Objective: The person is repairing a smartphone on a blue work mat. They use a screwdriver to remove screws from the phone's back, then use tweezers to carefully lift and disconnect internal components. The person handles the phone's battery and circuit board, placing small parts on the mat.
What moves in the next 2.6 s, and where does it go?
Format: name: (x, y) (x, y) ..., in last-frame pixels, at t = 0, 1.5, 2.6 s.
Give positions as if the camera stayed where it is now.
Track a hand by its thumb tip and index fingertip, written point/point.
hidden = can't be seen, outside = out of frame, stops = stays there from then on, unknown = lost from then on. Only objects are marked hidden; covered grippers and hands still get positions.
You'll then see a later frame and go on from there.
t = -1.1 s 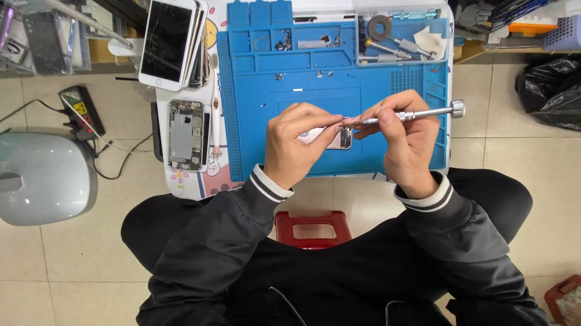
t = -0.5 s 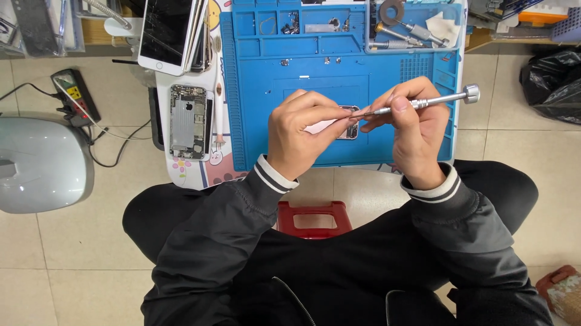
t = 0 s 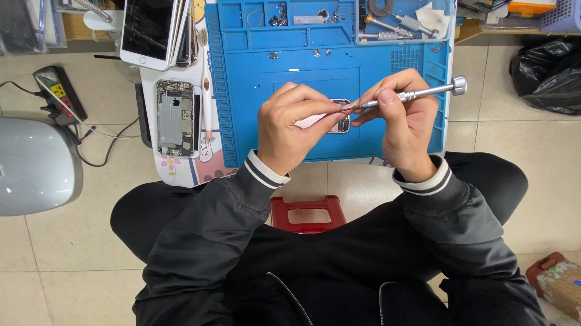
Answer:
silver precision screwdriver: (407, 96) (403, 94) (393, 88)
left hand: (340, 110)/(343, 110) (345, 113)/(342, 106) (321, 131)/(320, 100)
right hand: (385, 89)/(376, 98) (382, 88)/(376, 93) (372, 83)/(370, 87)

